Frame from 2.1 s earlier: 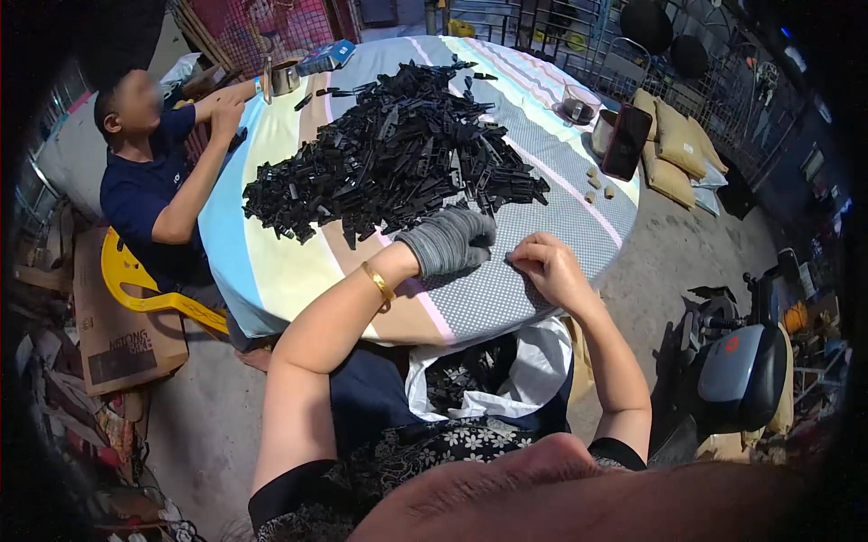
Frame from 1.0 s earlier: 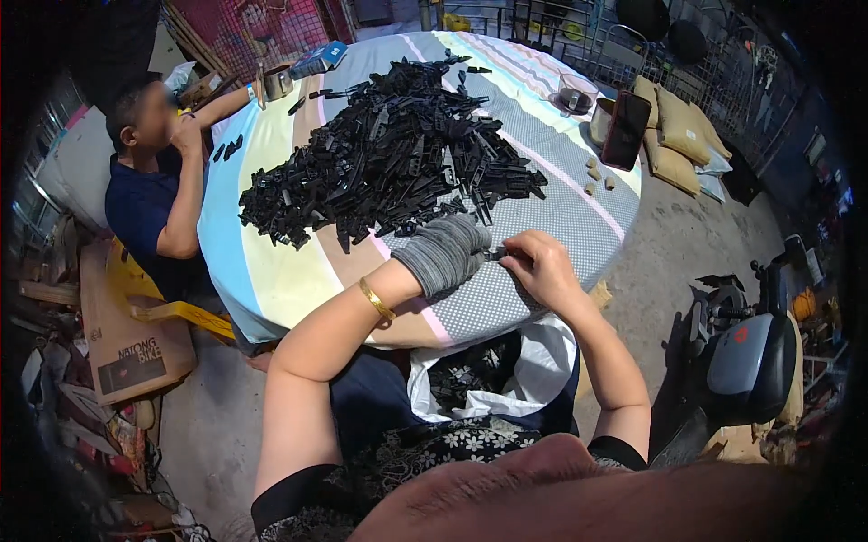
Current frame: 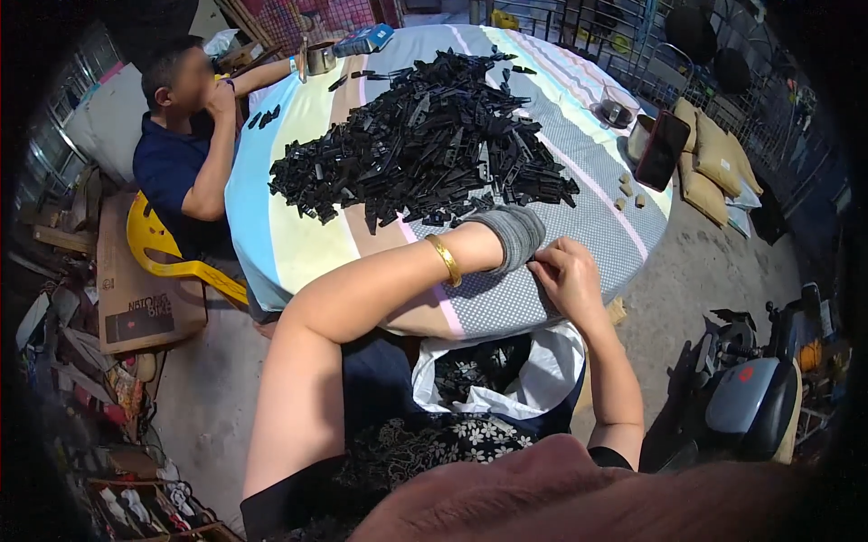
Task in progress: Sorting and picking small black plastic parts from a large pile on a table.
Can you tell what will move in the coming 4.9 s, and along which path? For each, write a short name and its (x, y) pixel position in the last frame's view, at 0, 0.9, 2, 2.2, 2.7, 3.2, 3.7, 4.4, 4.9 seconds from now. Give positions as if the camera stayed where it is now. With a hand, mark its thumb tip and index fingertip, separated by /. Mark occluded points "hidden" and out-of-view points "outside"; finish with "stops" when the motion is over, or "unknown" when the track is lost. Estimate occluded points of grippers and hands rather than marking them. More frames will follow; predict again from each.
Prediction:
small black plastic clip: hidden hidden (564, 196) (564, 214) (526, 249) (518, 246) (521, 261) (517, 258) (517, 248)
left hand: (519, 254)/(516, 247) (527, 267)/(549, 232) (453, 176)/(457, 159) (461, 189)/(469, 176) (489, 228)/(494, 211) (505, 220)/(509, 220) (498, 244)/(499, 229) (501, 260)/(502, 248) (509, 258)/(506, 241)
right hand: (534, 272)/(539, 257) (524, 264)/(530, 253) (564, 205)/(564, 194) (565, 225)/(562, 211) (538, 262)/(530, 248) (521, 256)/(524, 241) (533, 268)/(531, 256) (533, 267)/(530, 257) (524, 260)/(523, 251)

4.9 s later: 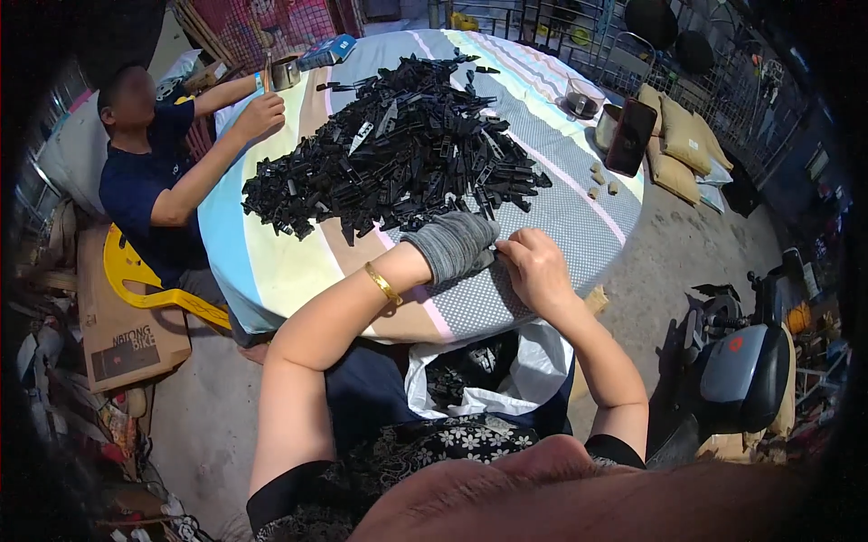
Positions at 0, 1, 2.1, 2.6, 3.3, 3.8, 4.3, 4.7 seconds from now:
small black plastic clip: hidden hidden (522, 202) (474, 271) (548, 233) (504, 261) stops
left hand: (490, 257)/(485, 241) (495, 262)/(510, 220) (440, 204)/(440, 187) (469, 212)/(479, 192) (479, 271)/(485, 253) (495, 272)/(485, 256) stops
right hand: (505, 257)/(504, 249) (503, 259)/(508, 250) (521, 207)/(528, 202) (485, 277)/(481, 262) (546, 247)/(545, 235) (509, 276)/(508, 265) (517, 272)/(516, 259) (512, 270)/(517, 258)

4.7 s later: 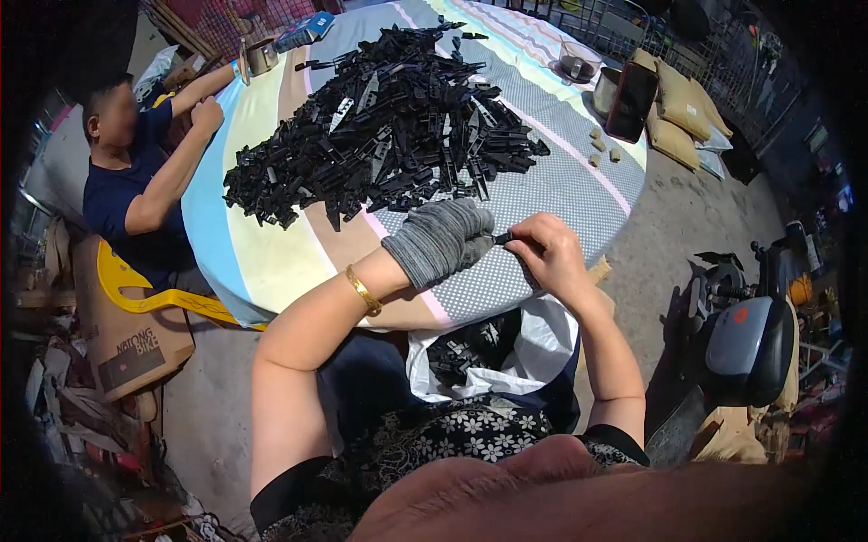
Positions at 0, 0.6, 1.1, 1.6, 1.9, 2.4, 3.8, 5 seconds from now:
small black plastic clip: (502, 238) (497, 227) (510, 236) (510, 264) (504, 263) (483, 270) stops
small black plastic clip: hidden hidden hidden hidden hidden (489, 174) (499, 224) (510, 225)
left hand: (488, 247)/(484, 230) (489, 244)/(480, 223) (499, 242)/(491, 228) (509, 272)/(537, 228) (480, 223)/(484, 202) (491, 243)/(495, 225) (480, 232)/(479, 214) (496, 226)/(486, 211)
right hand: (512, 246)/(516, 233) (503, 241)/(502, 230) (512, 247)/(516, 238) (507, 261)/(510, 245) (508, 258)/(507, 251) (491, 174)/(492, 168) (514, 232)/(514, 220) (518, 232)/(521, 224)

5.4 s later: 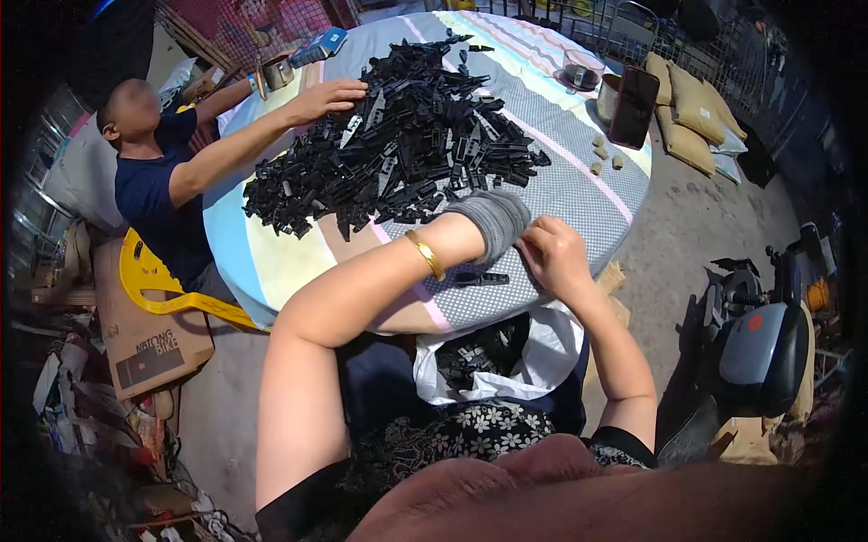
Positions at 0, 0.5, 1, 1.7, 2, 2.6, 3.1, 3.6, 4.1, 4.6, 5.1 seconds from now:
small black plastic clip: (521, 241) (496, 247) (485, 283) hidden hidden hidden hidden hidden hidden hidden hidden
left hand: (507, 235)/(499, 229) (499, 251)/(519, 206) (460, 173)/(455, 155) (457, 169)/(447, 152) (471, 181)/(466, 173) (465, 235)/(473, 222) (453, 227)/(461, 214) (394, 152)/(362, 108) (422, 162)/(414, 139) (484, 226)/(475, 187) (487, 229)/(478, 194)
right hand: (518, 242)/(522, 238) (501, 247)/(506, 234) (489, 296)/(490, 275) (405, 352)/(402, 348) (370, 344)/(372, 350) (344, 323)/(349, 325) (354, 333)/(359, 328) (405, 358)/(410, 346) (528, 262)/(524, 251) (553, 176)/(552, 161) (472, 369)/(467, 361)

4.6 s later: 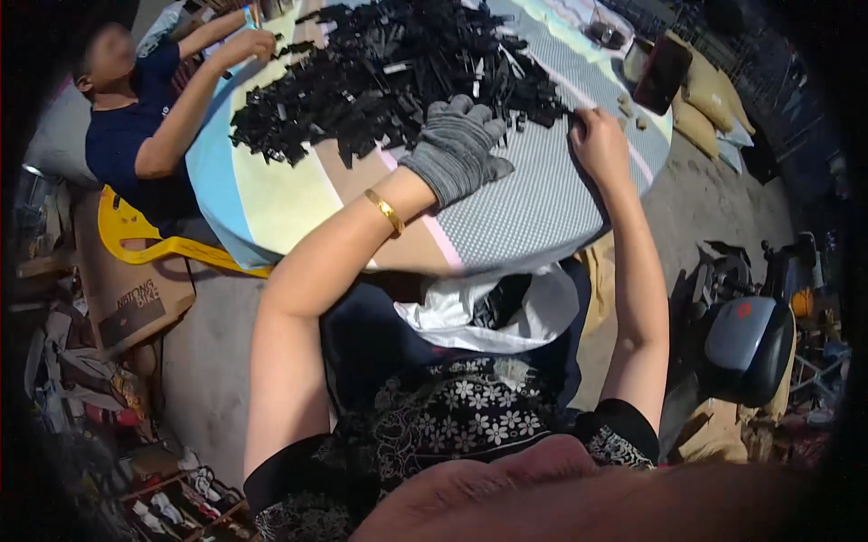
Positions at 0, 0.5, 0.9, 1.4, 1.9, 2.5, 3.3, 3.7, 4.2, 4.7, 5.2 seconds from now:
small black plastic clip: (575, 119) (575, 122) (575, 122) (575, 122) (575, 139) (520, 194) (513, 195) (518, 193) (527, 190) (533, 196) (520, 197)
left hand: (503, 168)/(496, 126) (506, 171)/(498, 134) (501, 163)/(493, 127) (487, 153)/(481, 131) (497, 127)/(507, 130) (509, 198)/(502, 169) (500, 206)/(489, 187) (503, 200)/(483, 188) (508, 203)/(498, 179) (514, 200)/(503, 183) (516, 205)/(543, 155)
right hand: (577, 128)/(576, 112) (468, 319)/(462, 310) (436, 329)/(439, 305) (549, 223)/(539, 211) (570, 151)/(572, 141) (525, 204)/(523, 190) (528, 205)/(527, 195) (527, 201)/(530, 189) (526, 199)/(532, 187) (531, 203)/(538, 198) (524, 203)/(524, 196)

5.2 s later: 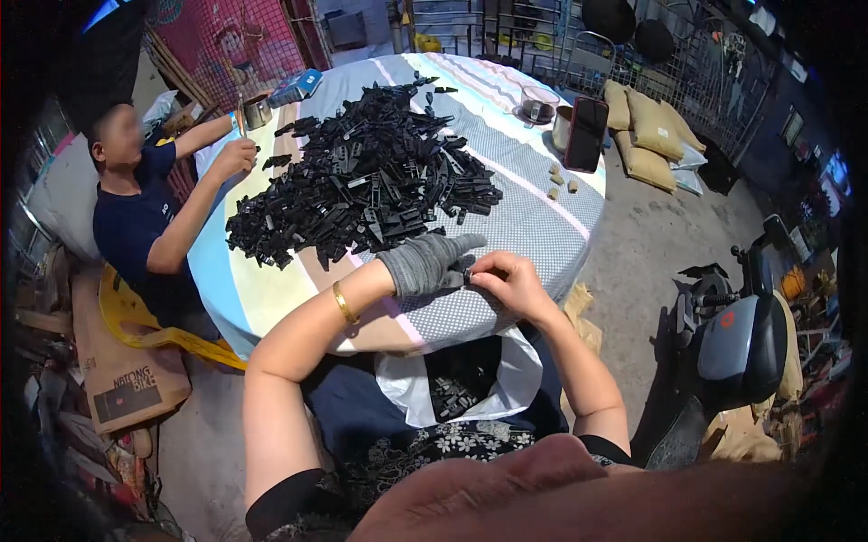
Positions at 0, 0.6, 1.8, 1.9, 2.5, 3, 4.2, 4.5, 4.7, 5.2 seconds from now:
small black plastic clip: (467, 275) (461, 322) hidden hidden hidden hidden hidden hidden hidden hidden
small black plastic clip: hidden hidden (477, 276) (477, 276) (467, 277) (469, 275) (457, 274) (452, 288) (450, 316) hidden
left hand: (465, 282)/(483, 235) (435, 245)/(434, 231) (451, 278)/(447, 264) (452, 277)/(447, 263) (451, 284)/(447, 268) (465, 286)/(458, 269) (462, 291)/(481, 242) (450, 307)/(477, 246) (432, 251)/(435, 213) (413, 214)/(413, 197)
right hand: (474, 280)/(474, 273) (479, 323)/(479, 311) (481, 282)/(485, 274) (481, 281)/(485, 274) (477, 285)/(479, 274) (472, 281)/(474, 271) (460, 286)/(464, 277) (460, 291)/(463, 280) (470, 322)/(471, 308) (463, 271)/(455, 259)

